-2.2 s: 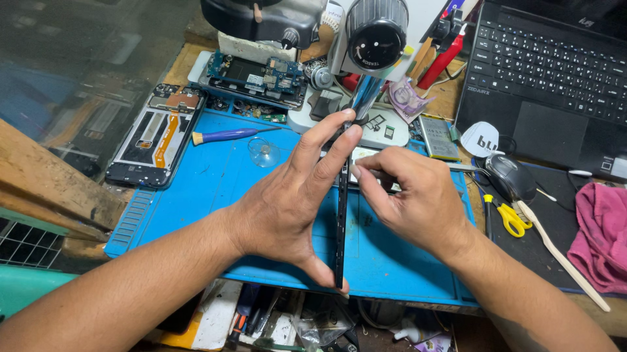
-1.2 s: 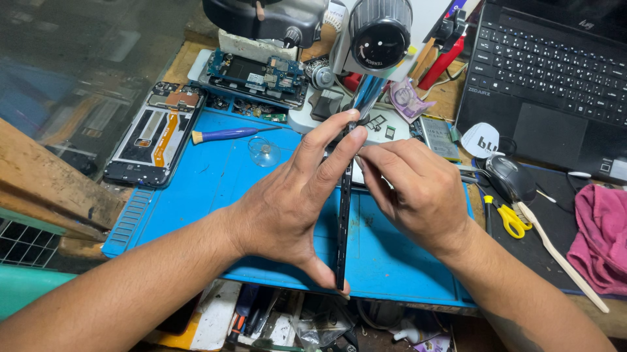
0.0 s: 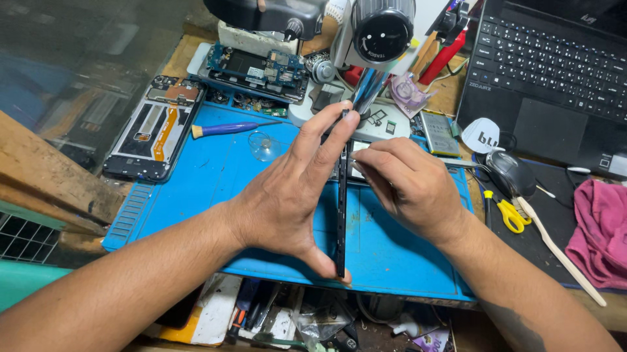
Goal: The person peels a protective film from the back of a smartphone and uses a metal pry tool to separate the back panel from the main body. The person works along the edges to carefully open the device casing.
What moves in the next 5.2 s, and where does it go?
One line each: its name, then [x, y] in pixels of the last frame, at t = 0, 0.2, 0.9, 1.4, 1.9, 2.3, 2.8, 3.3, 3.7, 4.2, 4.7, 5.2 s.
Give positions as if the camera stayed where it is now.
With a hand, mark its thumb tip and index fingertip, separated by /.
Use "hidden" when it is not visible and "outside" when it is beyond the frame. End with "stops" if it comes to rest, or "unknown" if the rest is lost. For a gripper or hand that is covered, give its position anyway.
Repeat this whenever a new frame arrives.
thin black smartphone body: [342, 196] [342, 195] [341, 189] [341, 189] [340, 186] [339, 184] [339, 183] [339, 182] [333, 167] [326, 161] stops
left hand: [342, 285]/[348, 115] [343, 285]/[347, 114] [343, 277]/[345, 107] [343, 278]/[346, 108] [344, 276]/[341, 104] [343, 275]/[338, 104] [342, 273]/[338, 104] [342, 271]/[336, 105] [341, 254]/[326, 86] [335, 240]/[316, 78] unknown
right hand: [359, 169]/[359, 155] [368, 196]/[356, 182] [356, 175]/[355, 159] [355, 175]/[355, 159] [353, 188]/[351, 173] [352, 207]/[350, 189] [354, 225]/[352, 208] [362, 254]/[355, 233] [377, 235]/[362, 219] [347, 210]/[351, 199] [347, 211]/[349, 197] [348, 217]/[345, 199]

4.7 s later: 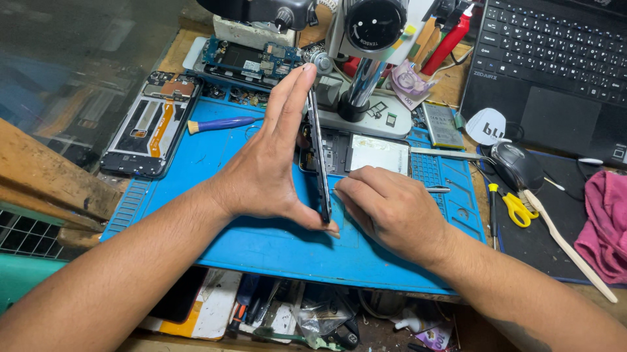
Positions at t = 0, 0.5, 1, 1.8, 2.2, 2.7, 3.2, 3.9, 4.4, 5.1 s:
thin black smartphone body: [317, 151] [317, 151] [331, 162] [324, 145] [319, 142] stops
right hand: [341, 202]/[343, 188] [342, 208]/[339, 190] [351, 213]/[351, 203] [346, 210]/[346, 198] [341, 207]/[344, 198] [343, 216]/[341, 204] [339, 203]/[343, 194] [338, 199]/[339, 188] [340, 198]/[339, 186] [348, 192]/[338, 176]

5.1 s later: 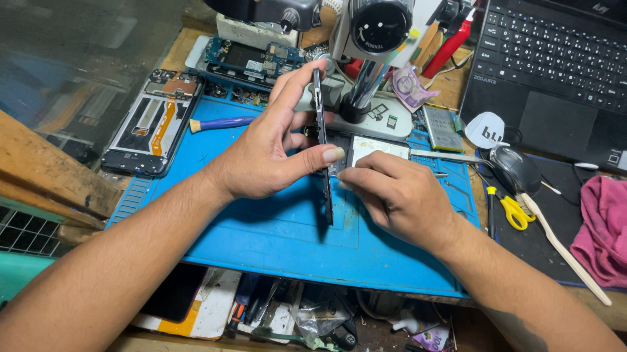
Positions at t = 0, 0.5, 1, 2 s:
right hand: [353, 193]/[344, 177] [381, 217]/[353, 200] [338, 186]/[342, 176] [341, 175]/[341, 164]

